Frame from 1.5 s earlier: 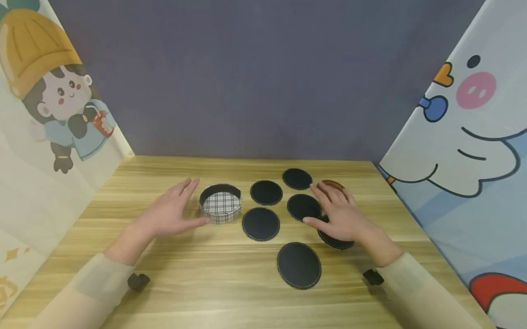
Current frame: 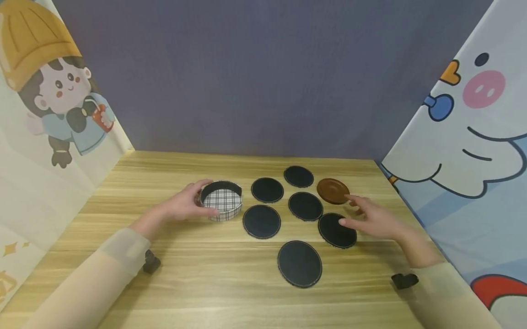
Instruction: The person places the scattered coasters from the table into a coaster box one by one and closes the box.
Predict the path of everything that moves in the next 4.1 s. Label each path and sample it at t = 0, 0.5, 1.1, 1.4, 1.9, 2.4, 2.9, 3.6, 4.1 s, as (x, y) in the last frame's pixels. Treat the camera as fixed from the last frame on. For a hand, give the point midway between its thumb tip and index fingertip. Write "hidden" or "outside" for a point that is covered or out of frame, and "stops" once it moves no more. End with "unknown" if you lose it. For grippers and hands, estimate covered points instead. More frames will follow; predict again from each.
round black coaster: (337, 230) (337, 230) (337, 230) (336, 230) (339, 228) (335, 217) (319, 212) (296, 205) (277, 193)
right hand: (348, 209) (348, 232) (340, 232) (340, 233) (344, 231) (339, 218) (320, 214) (297, 205) (278, 193)

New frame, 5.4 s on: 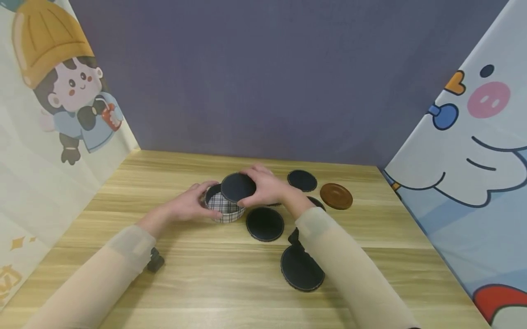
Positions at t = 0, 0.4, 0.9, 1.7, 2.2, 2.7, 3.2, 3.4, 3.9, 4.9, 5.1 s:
round black coaster: (239, 187) (232, 192) (224, 197) (223, 198) (224, 198) (226, 202) stops
right hand: (240, 187) (233, 192) (227, 196) (226, 197) (226, 198) (235, 198) (263, 216) (280, 228) (302, 256) (303, 271) (303, 269)

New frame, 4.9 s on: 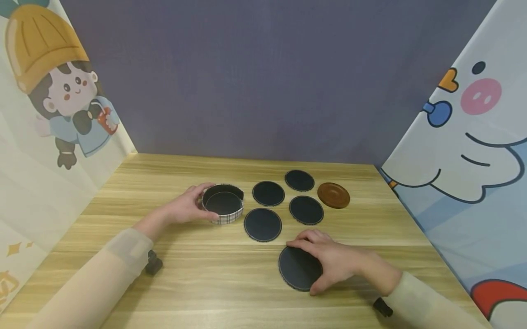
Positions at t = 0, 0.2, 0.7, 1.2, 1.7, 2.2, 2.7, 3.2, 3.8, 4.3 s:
round black coaster: (301, 267) (301, 265) (302, 259) (302, 257) (302, 258) (302, 258) (297, 254) (285, 240) (267, 219) (257, 206)
right hand: (300, 270) (301, 268) (300, 261) (301, 259) (301, 260) (301, 262) (295, 255) (284, 240) (266, 218) (256, 205)

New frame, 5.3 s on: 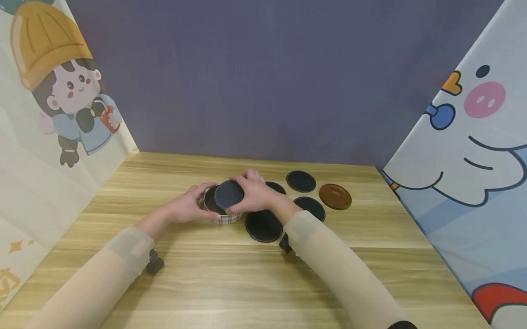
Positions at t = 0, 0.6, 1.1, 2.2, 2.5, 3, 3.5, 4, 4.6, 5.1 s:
right hand: (230, 194) (222, 195) (221, 197) (224, 198) (229, 197) (229, 199) (237, 202) (266, 215) (304, 211) (307, 212)

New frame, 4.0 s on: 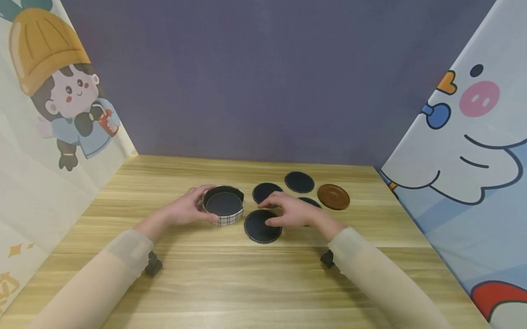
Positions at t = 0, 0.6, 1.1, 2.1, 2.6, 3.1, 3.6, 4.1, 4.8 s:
round black coaster: (310, 202) (310, 202) (306, 211) (307, 219) (308, 231) (309, 234) (308, 234) (303, 231) (286, 220)
right hand: (264, 216) (302, 211) (306, 213) (306, 224) (306, 235) (309, 237) (308, 236) (301, 232) (285, 220)

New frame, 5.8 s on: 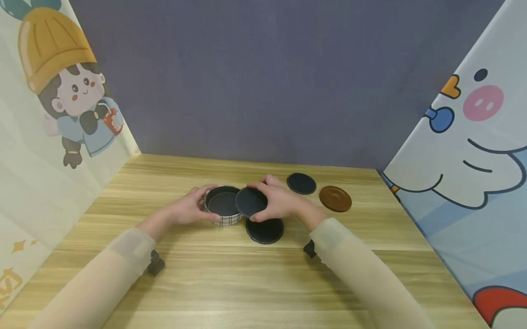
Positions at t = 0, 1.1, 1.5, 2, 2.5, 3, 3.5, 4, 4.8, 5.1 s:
round black coaster: (252, 202) (223, 200) (222, 201) (223, 201) stops
round black coaster: (264, 229) (264, 229) (264, 229) (264, 229) (264, 229) (264, 229) (264, 229) (265, 228) (278, 235) (282, 240)
right hand: (251, 202) (224, 199) (223, 200) (222, 202) (224, 202) (235, 202) (254, 212) (264, 235) (277, 244) (282, 248)

